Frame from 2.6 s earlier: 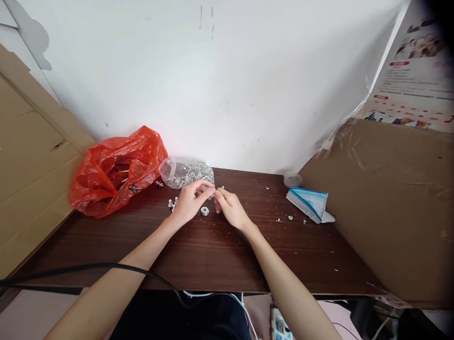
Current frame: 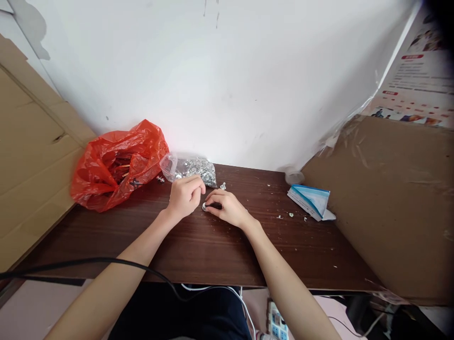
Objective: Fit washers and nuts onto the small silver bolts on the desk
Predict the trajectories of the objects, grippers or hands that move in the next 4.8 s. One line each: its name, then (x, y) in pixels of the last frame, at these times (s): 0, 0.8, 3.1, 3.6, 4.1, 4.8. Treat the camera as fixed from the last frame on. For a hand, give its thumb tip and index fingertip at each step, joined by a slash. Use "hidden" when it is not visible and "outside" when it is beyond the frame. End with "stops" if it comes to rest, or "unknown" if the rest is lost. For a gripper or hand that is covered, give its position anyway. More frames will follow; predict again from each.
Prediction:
small silver bolt with washer and nut: (215, 194) (215, 194) (215, 194) (215, 193) (218, 182) (216, 187)
right hand: (207, 208)/(205, 209) (208, 205)/(205, 204) (230, 183)/(227, 183) (213, 194)/(212, 191) (218, 185)/(219, 180) (218, 185)/(216, 187)

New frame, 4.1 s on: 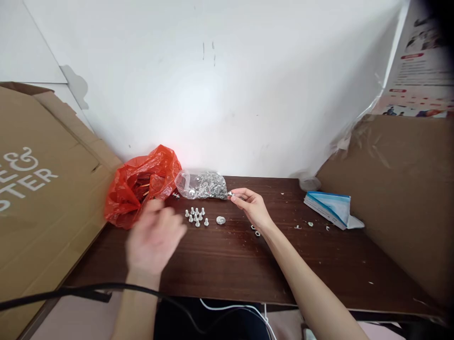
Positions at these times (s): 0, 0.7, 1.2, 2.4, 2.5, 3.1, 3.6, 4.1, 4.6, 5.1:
right hand: (230, 198)/(230, 193) (230, 198)/(228, 200) (231, 201)/(232, 198) (229, 201)/(227, 198) (229, 201)/(227, 202) (228, 202)/(224, 202) (231, 197)/(225, 206) (229, 203)/(225, 195) (231, 195)/(227, 206) (227, 202)/(225, 204)

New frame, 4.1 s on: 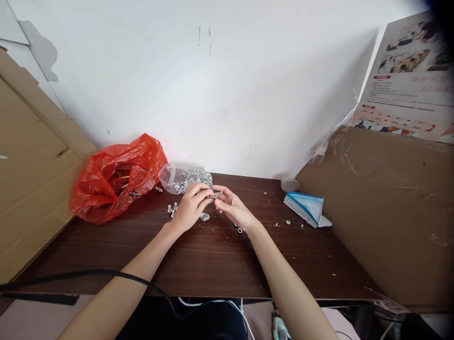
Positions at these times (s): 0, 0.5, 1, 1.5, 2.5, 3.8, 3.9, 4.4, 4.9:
left hand: (211, 198)/(216, 197) (211, 197)/(215, 195) (210, 195)/(208, 199) (209, 195)/(208, 198) (212, 196)/(210, 198) (215, 200)/(213, 192) (211, 197)/(212, 190) (212, 198)/(211, 196) (209, 195)/(206, 207)
right hand: (215, 200)/(211, 192) (217, 192)/(212, 204) (213, 199)/(210, 201) (212, 193)/(212, 193) (216, 191)/(211, 194) (216, 192)/(212, 190) (215, 193)/(212, 191) (213, 195)/(210, 193) (211, 197)/(208, 196)

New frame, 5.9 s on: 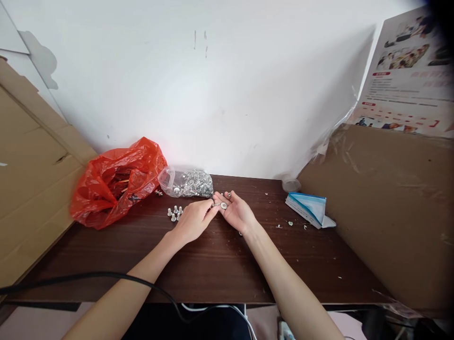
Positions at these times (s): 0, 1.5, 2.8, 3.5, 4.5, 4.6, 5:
small silver bolt with washer and nut: (215, 204) (209, 196) (212, 199) (208, 199) (210, 201) (210, 203) (213, 203)
left hand: (217, 206)/(209, 216) (212, 200)/(216, 200) (212, 203)/(215, 191) (207, 201)/(208, 203) (212, 204)/(213, 208) stops
right hand: (230, 190)/(228, 194) (221, 192)/(219, 187) (215, 199)/(213, 195) (213, 199)/(212, 197) (213, 202)/(214, 200) (214, 199)/(216, 203) (220, 196)/(221, 202)

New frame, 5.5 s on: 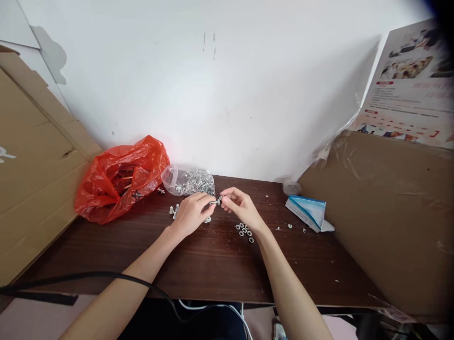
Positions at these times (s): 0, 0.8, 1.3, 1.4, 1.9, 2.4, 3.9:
right hand: (222, 197)/(221, 201) (219, 199)/(220, 209) (217, 200)/(219, 209) (219, 198)/(221, 210) (215, 201)/(221, 212) (214, 205)/(221, 212) (214, 204)/(221, 216)

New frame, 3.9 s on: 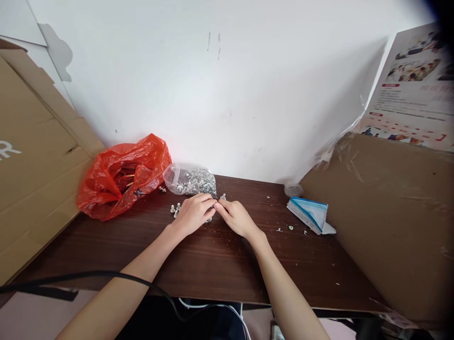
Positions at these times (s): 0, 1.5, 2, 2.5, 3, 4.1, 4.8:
left hand: (214, 207)/(214, 208) (216, 199)/(215, 194) (217, 200)/(215, 196) (215, 201)/(215, 199) (214, 201)/(214, 201) (215, 201)/(215, 197) (217, 205)/(219, 202)
right hand: (215, 204)/(221, 215) (218, 201)/(216, 201) (220, 198)/(220, 199) (222, 195)/(218, 203) (217, 204)/(218, 198) (227, 193)/(221, 200) (223, 198)/(222, 202)

